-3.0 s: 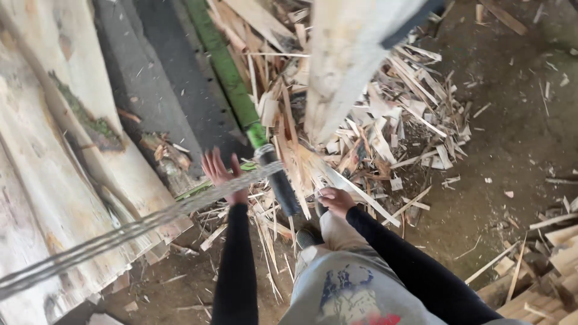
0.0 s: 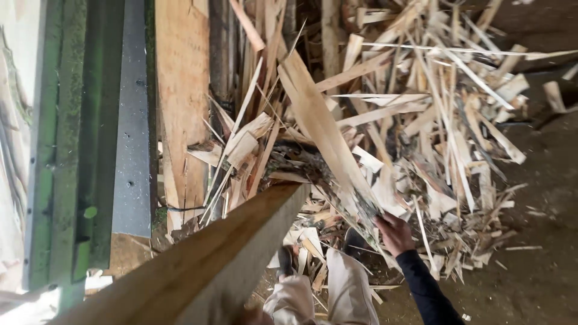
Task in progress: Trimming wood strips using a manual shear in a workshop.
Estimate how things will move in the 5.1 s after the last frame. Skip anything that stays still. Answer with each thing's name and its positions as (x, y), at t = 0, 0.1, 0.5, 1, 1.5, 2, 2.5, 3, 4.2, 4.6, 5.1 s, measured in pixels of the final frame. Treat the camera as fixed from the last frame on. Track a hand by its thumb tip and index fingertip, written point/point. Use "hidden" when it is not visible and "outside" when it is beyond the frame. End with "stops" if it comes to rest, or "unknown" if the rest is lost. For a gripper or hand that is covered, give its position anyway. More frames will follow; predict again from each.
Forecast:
green shear blade lever: (65, 144) (65, 144) (65, 144) (65, 144) (65, 144) (65, 144) (65, 144) (65, 144) outside outside outside
long pale wood strip: (327, 135) (339, 171) outside outside outside (117, 311) (89, 271) (128, 201) (187, 124) (162, 119) (126, 96)
right hand: (376, 221)/(375, 223) (386, 244)/(386, 244) outside outside outside/(299, 305) (191, 297)/(199, 274) (138, 257)/(142, 255) (169, 202)/(173, 185) (148, 269)/(174, 240) (115, 285)/(139, 255) (137, 274)/(147, 245)

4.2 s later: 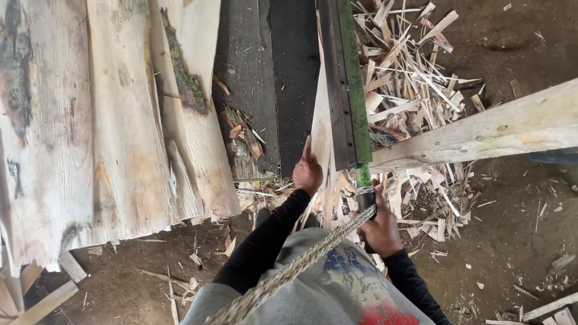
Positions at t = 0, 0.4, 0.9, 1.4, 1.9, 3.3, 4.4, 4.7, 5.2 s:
green shear blade lever: (348, 86) (351, 80) (342, 90) (343, 92) (359, 85) (365, 96) (331, 111) stops
long pale wood strip: (322, 113) (305, 108) (251, 92) (253, 70) (258, 100) (319, 89) (310, 99) (315, 98) (315, 95)
left hand: (313, 158)/(305, 136) (264, 171)/(274, 158) (154, 97)/(166, 94) (169, 53)/(192, 48) (189, 122)/(195, 116) (311, 144)/(299, 120) (305, 132)/(297, 113) (303, 129)/(300, 109) (306, 127)/(304, 109)
right hand: (352, 214)/(367, 188) (353, 218)/(365, 194) (344, 219)/(357, 191) (341, 215)/(353, 202) (353, 226)/(373, 205) (361, 220)/(374, 194) (347, 221)/(360, 196) (340, 221)/(354, 199) (353, 220)/(364, 205)

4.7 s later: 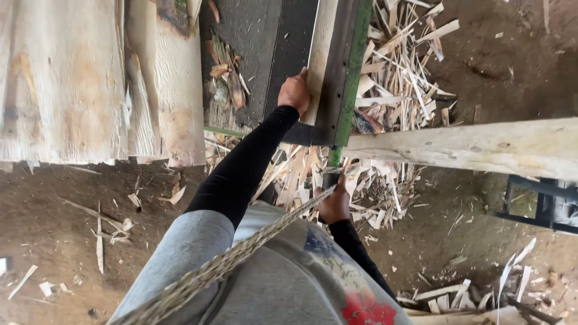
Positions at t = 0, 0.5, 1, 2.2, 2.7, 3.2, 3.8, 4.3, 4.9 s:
green shear blade lever: (348, 68) (351, 65) (360, 66) (436, 24) (436, 24) (436, 24) (393, 45) (370, 61) (367, 44)
long pale wood strip: (321, 56) (322, 53) (302, 48) (283, 35) (279, 23) outside stops
shorter pale wood strip: hidden hidden hidden hidden (397, 57) outside (249, 54) (270, 57) (270, 31)
left hand: (300, 87)/(302, 64) (304, 86)/(306, 66) (297, 95)/(294, 70) (275, 87)/(267, 69) (264, 84)/(257, 65) (289, 8)/outside (242, 55)/(244, 55) (278, 61)/(279, 61) (273, 54)/(265, 52)
right hand: (315, 190)/(335, 171) (331, 191)/(345, 178) (327, 184)/(343, 168) (301, 137)/(310, 130) (362, 156)/(366, 152) (391, 115)/(394, 96) (352, 190)/(359, 158) (329, 185)/(353, 162) (331, 182)/(343, 169)

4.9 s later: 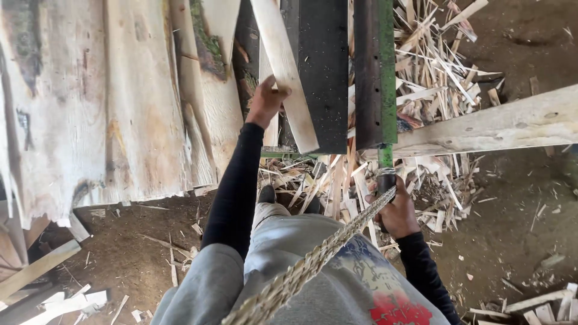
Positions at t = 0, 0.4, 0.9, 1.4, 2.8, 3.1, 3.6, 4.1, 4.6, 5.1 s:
green shear blade lever: (376, 72) (386, 65) (388, 54) (377, 46) (355, 20) stops
long pale wood strip: (268, 72) (268, 72) (268, 72) (268, 72) (254, 74) (164, 122) (33, 105) hidden hidden hidden
shorter pale wood strip: (284, 72) (282, 78) (284, 80) (273, 82) (215, 139) (204, 122) (148, 82) hidden hidden hidden
left hand: (290, 91)/(283, 91) (294, 113)/(262, 101) (300, 116)/(274, 104) (289, 123)/(275, 119) (206, 170)/(227, 164) (221, 168)/(237, 166) (176, 155)/(183, 156) outside (150, 153)/(127, 123) (145, 148)/(131, 122)
right hand: (368, 199)/(377, 184) (380, 197)/(391, 179) (383, 194)/(391, 178) (378, 185)/(385, 171) (290, 126)/(294, 124) (252, 176)/(253, 175) (220, 173)/(219, 172) (214, 158)/(224, 147) (217, 153)/(236, 140) (210, 141)/(229, 142)

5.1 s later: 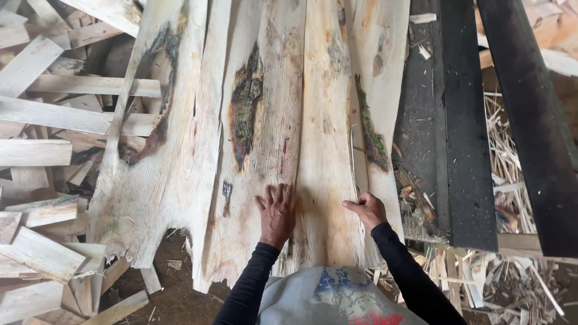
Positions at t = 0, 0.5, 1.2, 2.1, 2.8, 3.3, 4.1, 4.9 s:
wide veneer sheet with dark bark knot: (260, 126) (260, 126) (262, 127) (272, 135) (282, 132) (301, 139) (276, 126) (192, 135)
wide pale veneer sheet: (327, 131) (318, 126) (332, 130) (341, 116) (341, 116) (341, 116) (341, 116) (327, 139)
left hand: (293, 207)/(287, 182) (299, 208)/(285, 184) (288, 223)/(278, 199) (313, 215)/(312, 194) (247, 221)/(239, 218) (252, 208)/(248, 207) (226, 227)/(218, 214) (343, 187)/(325, 169)
right hand: (344, 204)/(358, 206) (343, 196)/(347, 188) (343, 196)/(345, 190) (330, 179)/(324, 178) (334, 190)/(331, 185) (342, 194)/(339, 187) (322, 194)/(322, 184) (346, 192)/(351, 185)

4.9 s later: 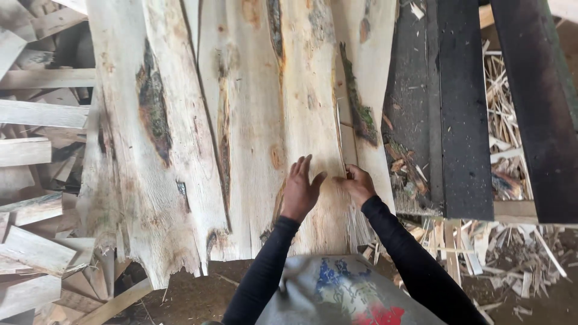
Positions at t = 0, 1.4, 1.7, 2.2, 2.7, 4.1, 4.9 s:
wide pale veneer sheet: (312, 122) (328, 124) (333, 136) (363, 121) (378, 118) (392, 74) (321, 74)
tan veneer strip with small red knots: hidden (295, 107) (295, 110) (289, 123) (289, 123) (307, 85) (238, 194)
pale veneer piece with brown edge: (253, 135) (269, 135) (264, 134) (192, 142) (235, 120) (222, 82) (222, 82)
left hand: (326, 174)/(307, 155) (258, 160)/(252, 169) (260, 156)/(260, 153) (183, 167)/(181, 168) (285, 179)/(280, 162) (270, 98)/(270, 96) (204, 121)/(199, 118)
right hand: (334, 177)/(340, 169) (329, 171)/(331, 159) (327, 168)/(325, 164) (371, 165)/(373, 158) (384, 171)/(396, 157) (414, 166)/(427, 174) (327, 178)/(337, 150)

